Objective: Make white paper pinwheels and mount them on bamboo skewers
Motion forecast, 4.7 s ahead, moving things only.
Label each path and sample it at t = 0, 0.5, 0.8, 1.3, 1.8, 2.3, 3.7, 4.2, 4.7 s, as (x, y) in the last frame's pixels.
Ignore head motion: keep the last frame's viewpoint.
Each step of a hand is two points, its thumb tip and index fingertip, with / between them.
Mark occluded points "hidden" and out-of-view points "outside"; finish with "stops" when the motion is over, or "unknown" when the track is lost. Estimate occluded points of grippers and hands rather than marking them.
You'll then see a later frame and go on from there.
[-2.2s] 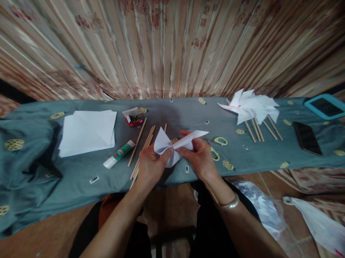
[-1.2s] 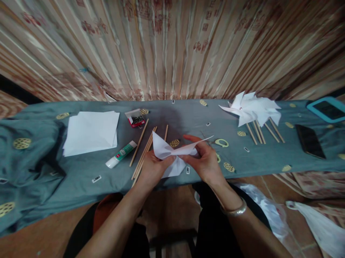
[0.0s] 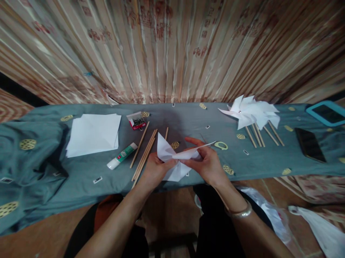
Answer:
white paper pinwheel: (177, 158) (205, 150) (199, 156) (192, 169) (182, 172) (180, 175) (183, 158) (182, 159) (182, 168)
bamboo skewer: (166, 135) (166, 135) (164, 155) (192, 147) (186, 156) (187, 158) hidden hidden hidden
left hand: (180, 160)/(177, 158) (170, 145)/(171, 139) (170, 140)/(172, 131) (192, 154)/(187, 148) (186, 165)/(184, 159) (185, 170)/(184, 166) (183, 167)/(180, 159) (183, 168)/(180, 160) (183, 178)/(181, 171)
right hand: (180, 160)/(183, 141) (207, 152)/(210, 136) (205, 159)/(207, 142) (203, 171)/(206, 144) (195, 174)/(203, 143) (194, 175)/(203, 144) (186, 160)/(189, 148) (185, 161)/(187, 149) (184, 170)/(185, 166)

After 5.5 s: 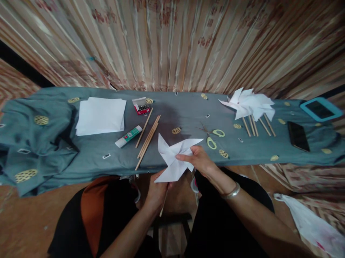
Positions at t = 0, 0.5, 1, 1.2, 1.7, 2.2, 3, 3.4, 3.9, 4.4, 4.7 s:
left hand: (173, 171)/(171, 186) (176, 177)/(175, 172) (175, 173)/(177, 171) (176, 172)/(178, 171) (176, 173)/(178, 172) (175, 173)/(176, 172) (175, 172)/(176, 172) (175, 174)/(178, 177) stops

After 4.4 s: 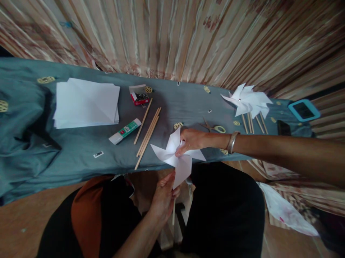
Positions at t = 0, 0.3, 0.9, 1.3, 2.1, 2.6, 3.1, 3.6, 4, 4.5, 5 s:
white paper pinwheel: (176, 154) (175, 153) (175, 153) (174, 153) (175, 154) (175, 154) (177, 149) (181, 147) (187, 142) (191, 87) (193, 85)
bamboo skewer: (174, 202) (174, 201) (172, 200) (172, 201) (173, 202) (171, 202) (171, 195) (172, 194) (174, 192) (179, 136) (182, 128)
left hand: (181, 173)/(182, 173) (181, 173)/(183, 174) (180, 171)/(183, 172) (182, 171)/(184, 173) (181, 171)/(184, 173) (180, 171)/(182, 174) (181, 168)/(184, 168) (183, 166)/(185, 166) (188, 163)/(187, 160) (190, 122)/(186, 127) (189, 116)/(191, 115)
right hand: (177, 157)/(182, 152) (177, 157)/(183, 151) (175, 156)/(182, 153) (176, 156)/(179, 154) (175, 156)/(179, 153) (176, 157)/(178, 153) (177, 153)/(175, 151) (181, 145)/(180, 145) (205, 118)/(197, 119) (206, 121)/(198, 126) (176, 140)/(172, 138)

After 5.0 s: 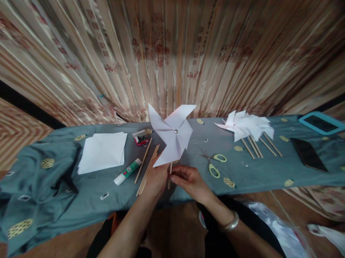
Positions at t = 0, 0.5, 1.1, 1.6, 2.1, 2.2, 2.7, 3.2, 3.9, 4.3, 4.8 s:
white paper pinwheel: (176, 132) (180, 129) (180, 128) (185, 132) (186, 132) (185, 132) (183, 132) (186, 136) (192, 138) (196, 144) (195, 142)
bamboo skewer: (171, 168) (175, 165) (177, 157) (176, 161) (177, 161) (178, 161) (178, 158) (178, 166) stops
left hand: (175, 157)/(179, 154) (181, 156)/(181, 153) (180, 159)/(178, 155) (179, 159)/(177, 156) (180, 160)/(179, 155) (180, 160)/(179, 155) (181, 160)/(179, 155) (181, 161)/(180, 156) (180, 165)/(181, 161) (180, 169)/(181, 164) (179, 168)/(179, 161)
right hand: (169, 178)/(167, 176) (174, 171)/(171, 172) (188, 158)/(188, 157) (200, 150)/(200, 144) (199, 149)/(198, 154) (198, 150)/(198, 156) (191, 158)/(191, 161) (185, 161)/(184, 163) (227, 143)/(221, 138) (230, 142)/(229, 141) (223, 145)/(221, 144)

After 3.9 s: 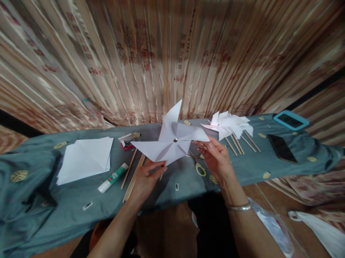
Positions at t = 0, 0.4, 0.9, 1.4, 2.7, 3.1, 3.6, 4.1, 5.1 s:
white paper pinwheel: (175, 140) (179, 145) (178, 144) (180, 140) (178, 142) (178, 141) (182, 150) (187, 157) (178, 139)
bamboo skewer: (163, 170) (164, 170) (164, 170) (165, 170) (165, 181) (164, 179) hidden hidden (161, 176)
left hand: (166, 168)/(167, 163) (166, 171)/(167, 166) (165, 170)/(165, 163) (166, 172)/(167, 168) (170, 176)/(170, 172) (170, 175)/(169, 172) (164, 175)/(165, 172) (165, 179)/(166, 176) (166, 172)/(167, 167)
right hand: (206, 143)/(202, 138) (208, 142)/(208, 141) (202, 145)/(202, 145) (207, 143)/(203, 138) (183, 157)/(182, 150) (182, 157)/(181, 149) (218, 145)/(203, 137) (206, 156)/(203, 137) (194, 153)/(184, 145)

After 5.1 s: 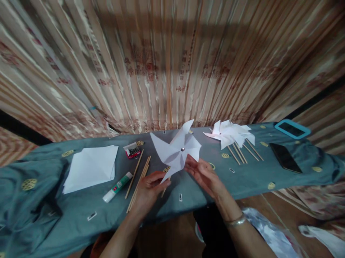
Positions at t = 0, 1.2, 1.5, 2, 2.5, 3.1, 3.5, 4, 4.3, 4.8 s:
white paper pinwheel: (182, 149) (169, 143) (170, 144) (177, 149) (175, 148) (175, 147) (175, 148) (179, 151) (177, 149) (173, 146)
bamboo skewer: (165, 186) (163, 172) (163, 174) (163, 185) (162, 181) (163, 177) (160, 186) (162, 187) (163, 180) (163, 176)
left hand: (171, 182)/(171, 177) (164, 176)/(164, 172) (163, 176)/(164, 173) (167, 181)/(167, 178) (166, 180)/(164, 176) (166, 179)/(165, 175) (165, 178)/(166, 178) (167, 182)/(167, 179) (165, 180)/(165, 176) (164, 178)/(164, 174)
right hand: (198, 164)/(188, 155) (174, 169)/(173, 173) (174, 174)/(169, 177) (196, 155)/(197, 148) (191, 161)/(192, 157) (175, 170)/(177, 169) (171, 185)/(168, 181) (200, 157)/(202, 152) (195, 160)/(198, 155) (182, 168)/(184, 165)

